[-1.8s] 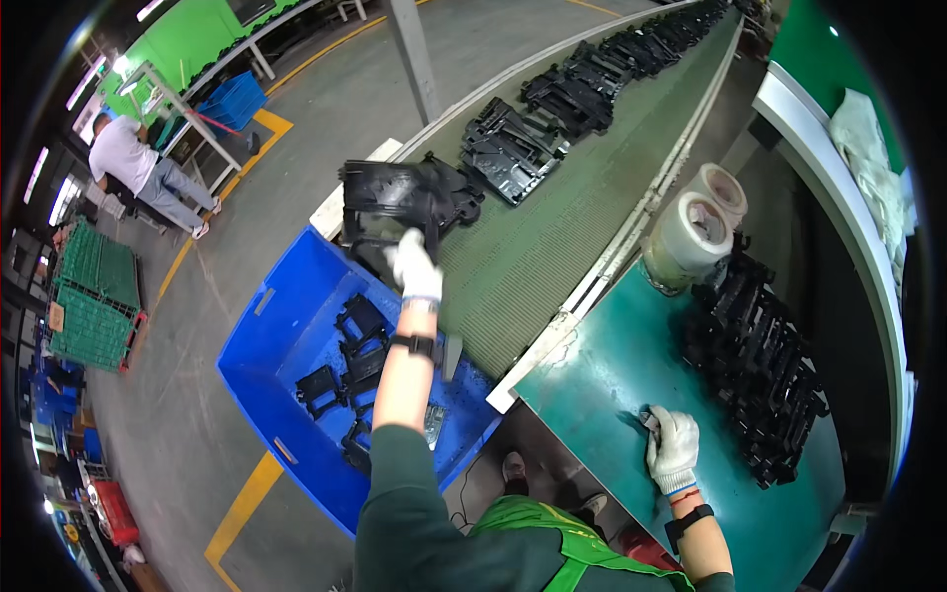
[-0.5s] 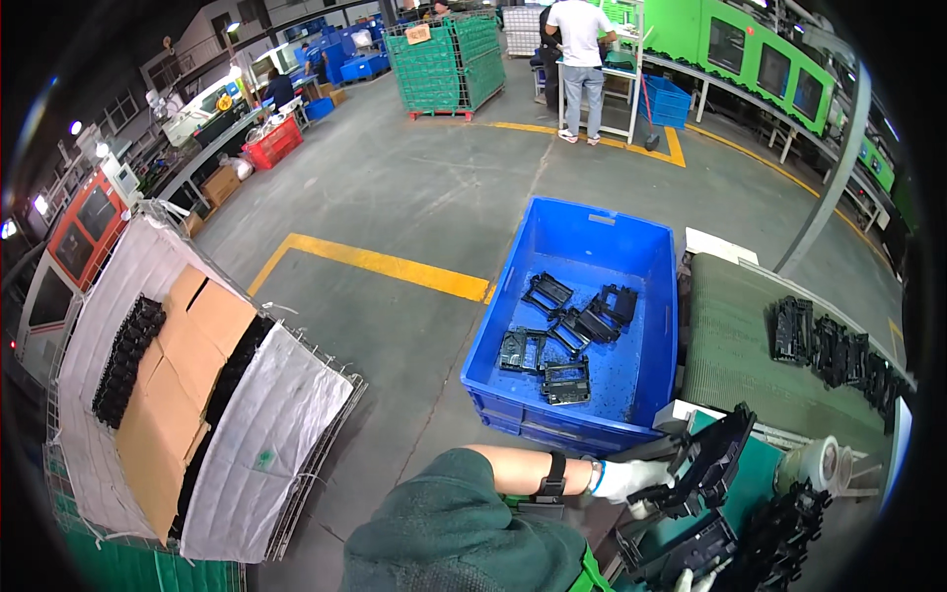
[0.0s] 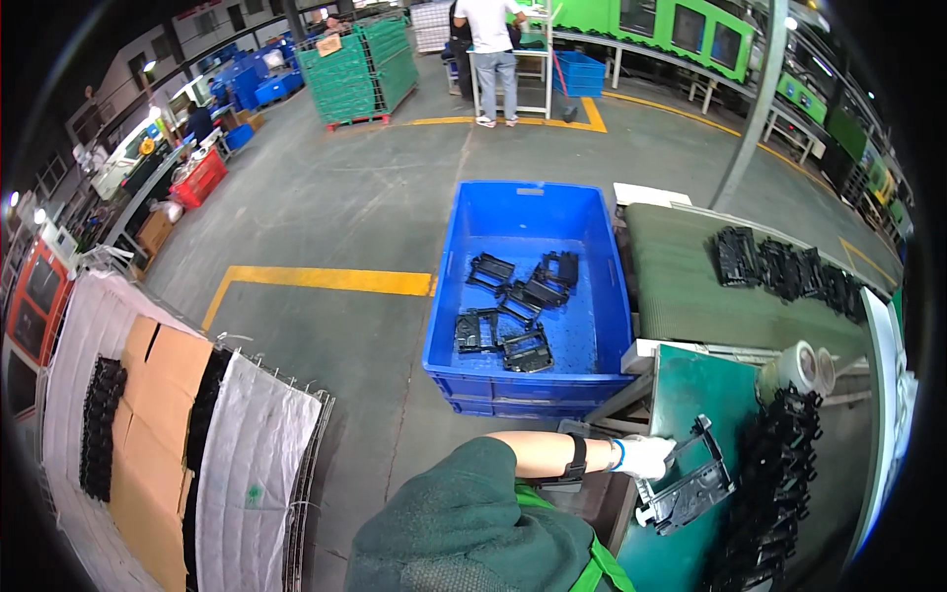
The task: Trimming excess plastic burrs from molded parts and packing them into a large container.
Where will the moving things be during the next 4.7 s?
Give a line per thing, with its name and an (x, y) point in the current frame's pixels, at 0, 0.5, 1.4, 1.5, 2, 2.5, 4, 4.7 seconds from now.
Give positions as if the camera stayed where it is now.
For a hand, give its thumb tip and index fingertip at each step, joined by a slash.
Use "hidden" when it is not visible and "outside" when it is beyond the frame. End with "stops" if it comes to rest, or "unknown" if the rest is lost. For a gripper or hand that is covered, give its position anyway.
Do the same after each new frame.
small metal cutting pliers: hidden hidden (663, 544) (662, 541) (696, 546) (722, 519) outside outside
black molded plastic frame: (687, 480) (663, 499) (656, 500) (656, 500) (673, 489) (691, 484) (664, 557) outside
black molded plastic frame: (663, 591) outside outside outside outside outside outside outside
left hand: (657, 470)/(665, 461) (652, 474)/(658, 461) (672, 476)/(680, 461) (672, 476)/(678, 462) (691, 476)/(692, 473) (692, 501)/(709, 482) (653, 572)/(692, 557) outside
right hand: outside outside (651, 560)/(672, 554) (652, 557)/(671, 553) (677, 552)/(689, 554) (705, 531)/(722, 533) outside outside

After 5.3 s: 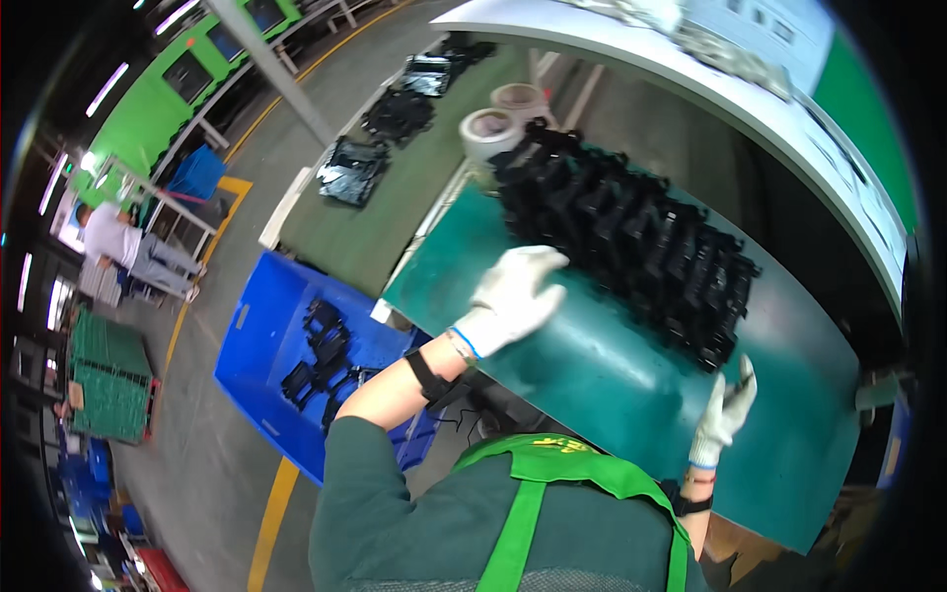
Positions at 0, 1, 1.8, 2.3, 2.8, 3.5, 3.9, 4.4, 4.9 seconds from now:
small metal cutting pliers: hidden (485, 295) (496, 287) (587, 306) (640, 350) (630, 380) (624, 397) (624, 360) (617, 358)
black molded plastic frame: (352, 172) (347, 164) (337, 197) (513, 335) (557, 366) (587, 364) (526, 380) (556, 386) (565, 388)
black molded plastic frame: hidden (331, 180) (344, 227) (456, 335) (455, 297) (467, 283) stops
left hand: (553, 291)/(552, 259) (379, 197)/(376, 184) (393, 199)/(381, 188) (513, 283)/(509, 293) (498, 266)/(477, 267) (558, 338)/(558, 325) (536, 327)/(531, 324) (513, 337)/(546, 329) (518, 336)/(554, 330)
right hand: (712, 375)/(737, 355) (495, 300)/(487, 282) (502, 296)/(494, 277) (556, 316)/(568, 289) (613, 355)/(626, 333) (535, 378)/(538, 339) (615, 414)/(621, 378) (636, 389)/(636, 349) (636, 383)/(621, 346)

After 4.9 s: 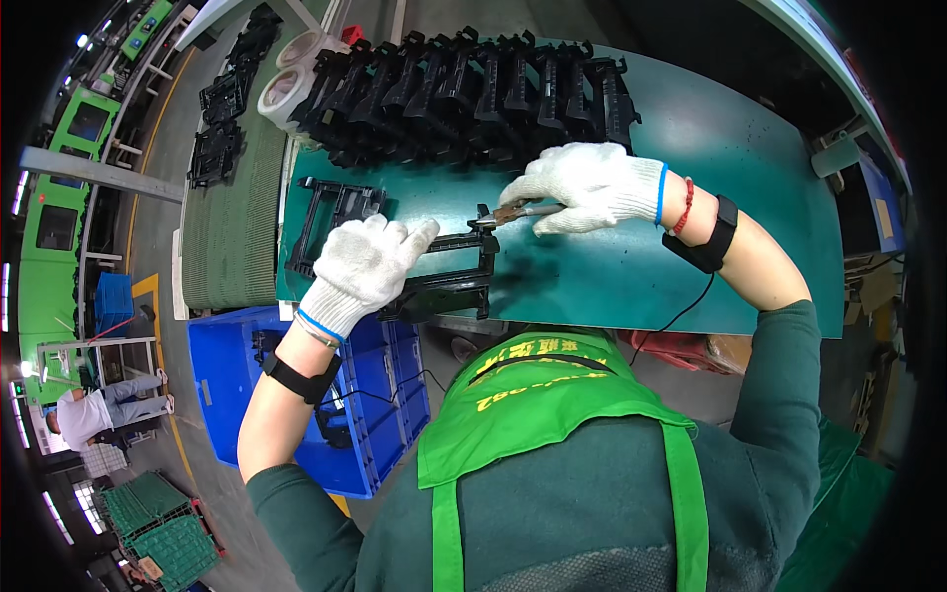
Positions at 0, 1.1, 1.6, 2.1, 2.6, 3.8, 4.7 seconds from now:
small metal cutting pliers: (512, 213) (510, 229) (553, 213) (547, 232) (576, 237) (501, 296) (749, 241)
black molded plastic frame: (440, 271) (408, 225) (434, 220) (453, 226) (482, 258) (530, 236) (718, 207)
black molded plastic frame: (336, 225) (336, 225) (336, 225) (336, 225) (336, 225) (351, 234) (665, 136)
left hand: (398, 247)/(431, 222) (371, 263)/(375, 256) (397, 257)/(406, 253) (408, 256)/(421, 251) (452, 265)/(456, 260) (325, 243)/(321, 211) (704, 136)/(693, 112)
right hand: (547, 228)/(512, 200) (520, 253)/(514, 204) (549, 239)/(554, 189) (549, 247)/(552, 202) (573, 261)/(580, 232) (532, 305)/(525, 290) (714, 242)/(729, 225)

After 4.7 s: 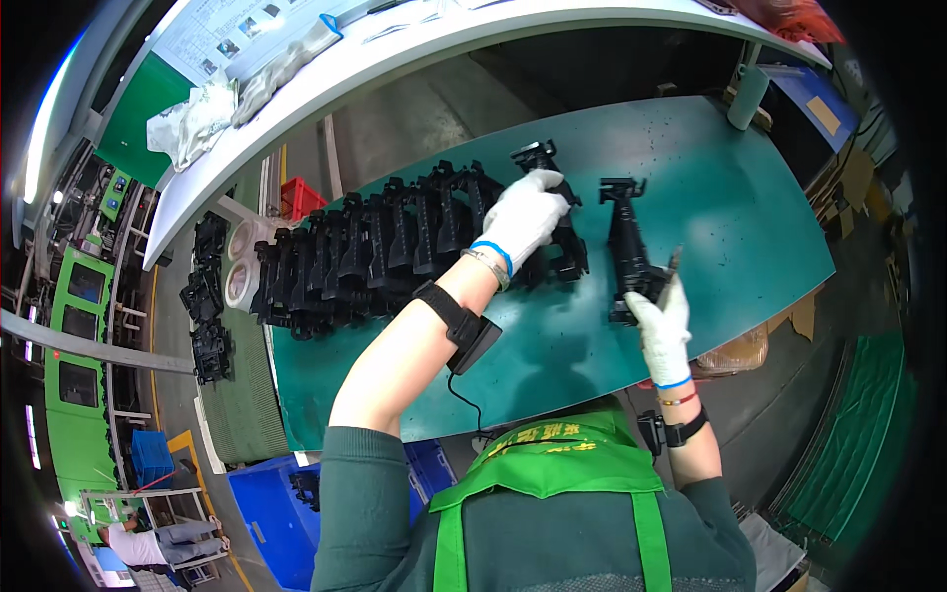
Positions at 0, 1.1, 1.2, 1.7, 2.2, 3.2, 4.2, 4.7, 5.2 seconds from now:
small metal cutting pliers: (672, 269) (474, 364) (438, 396) hidden hidden hidden (541, 349) (553, 348) (551, 357)
black molded plastic frame: (630, 252) (550, 213) stops
black molded plastic frame: (552, 212) (519, 211) stops
black molded plastic frame: (365, 510) (365, 510) (365, 510) (365, 510) (391, 498) (328, 480) (472, 394) (478, 375) (468, 366)
black molded plastic frame: hidden (383, 542) (383, 542) (383, 542) (397, 545) (267, 517) (352, 396) (349, 381) (347, 399)
left hand: (570, 206)/(561, 179) (408, 417)/(411, 422) (393, 447)/(399, 451) (389, 511)/(387, 515) (409, 510)/(410, 519) (284, 537)/(292, 531) (316, 354)/(328, 346) (326, 367)/(307, 351) (325, 385)/(308, 361)
right hand: (633, 292)/(646, 264) (487, 372)/(465, 352) (449, 400)/(420, 389) (370, 388)/(352, 373) (387, 362)/(373, 343) (377, 454)/(383, 440) (521, 373)/(522, 362) (529, 363)/(536, 359) (534, 362)/(537, 364)

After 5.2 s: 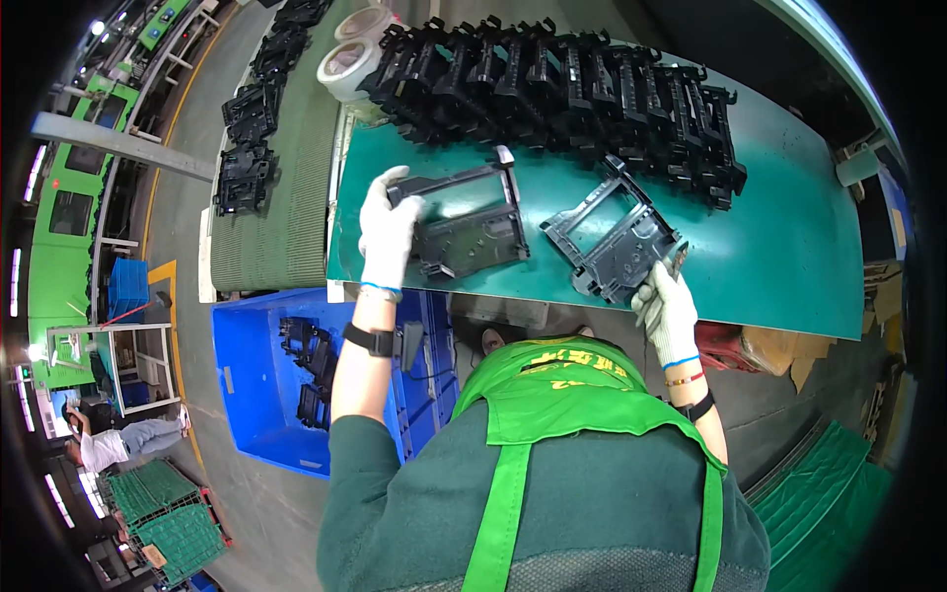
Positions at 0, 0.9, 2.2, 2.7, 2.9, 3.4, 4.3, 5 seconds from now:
small metal cutting pliers: (678, 263) (665, 265) (618, 257) (607, 264) (595, 261) (584, 280) (696, 300) (806, 314)
black molded plastic frame: (616, 234) (611, 234) (535, 220) (488, 202) (503, 204) (546, 234) (651, 263) (805, 273)
black molded plastic frame: (462, 219) (421, 226) (446, 212) (446, 212) (446, 212) (446, 212) (423, 214) (787, 191)
left hand: (418, 201)/(401, 169) (370, 235)/(346, 218) (540, 228)/(541, 203) (407, 216)/(430, 197) (421, 217)/(440, 205) (501, 225)/(530, 217) (390, 221)/(380, 178) (786, 189)/(787, 184)
right hand: (661, 261)/(659, 265) (639, 264)/(641, 268) (605, 267)/(594, 251) (595, 286)/(607, 244) (586, 276)/(597, 237) (585, 299)/(588, 259) (657, 322)/(667, 291) (783, 299)/(799, 292)

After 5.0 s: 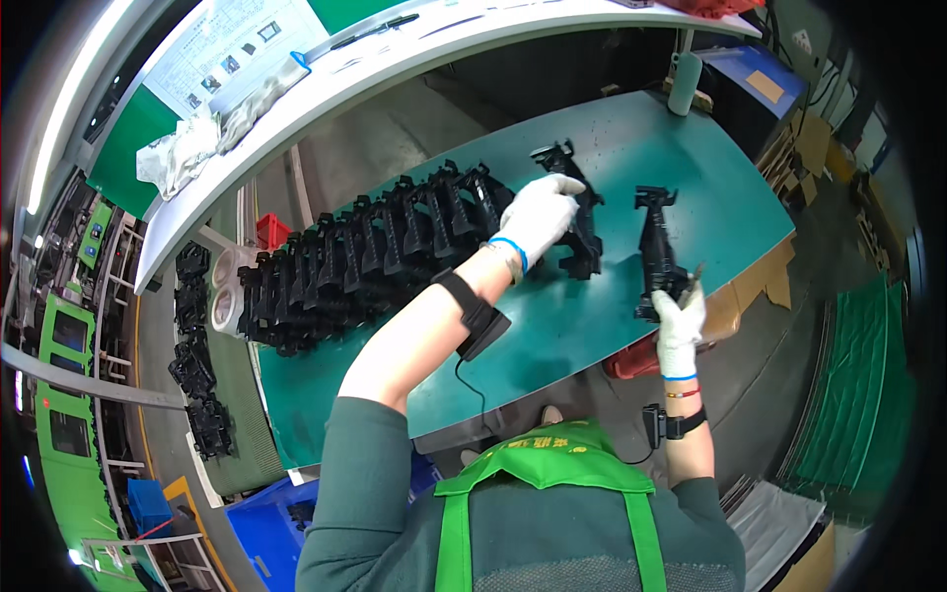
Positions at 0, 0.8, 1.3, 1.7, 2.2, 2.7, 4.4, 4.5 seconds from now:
small metal cutting pliers: (694, 281) (583, 238) (627, 230) (455, 360) (423, 442) (408, 450) (452, 357) (448, 351)
black molded plastic frame: (658, 253) (546, 210) (556, 202) stops
black molded plastic frame: (571, 210) (505, 213) (530, 205) stops
black molded plastic frame: (210, 425) (210, 425) (210, 425) (210, 425) (216, 448) (208, 434) (384, 398) (375, 397)
black molded plastic frame: hidden hidden hidden (220, 441) (225, 460) (189, 453) (290, 420) (290, 420)
left hand: (572, 207)/(580, 195) (502, 265)/(496, 228) (302, 408)/(285, 394) (237, 447)/(235, 462) (239, 462)/(236, 463) (204, 442)/(208, 428) (377, 403)/(384, 389) (371, 403)/(380, 387)
right hand: (658, 291)/(675, 267) (568, 255)/(570, 227) (602, 244)/(612, 211) (441, 377)/(442, 352) (412, 455)/(416, 444) (398, 457)/(404, 450) (469, 383)/(473, 364) (464, 375)/(470, 356)

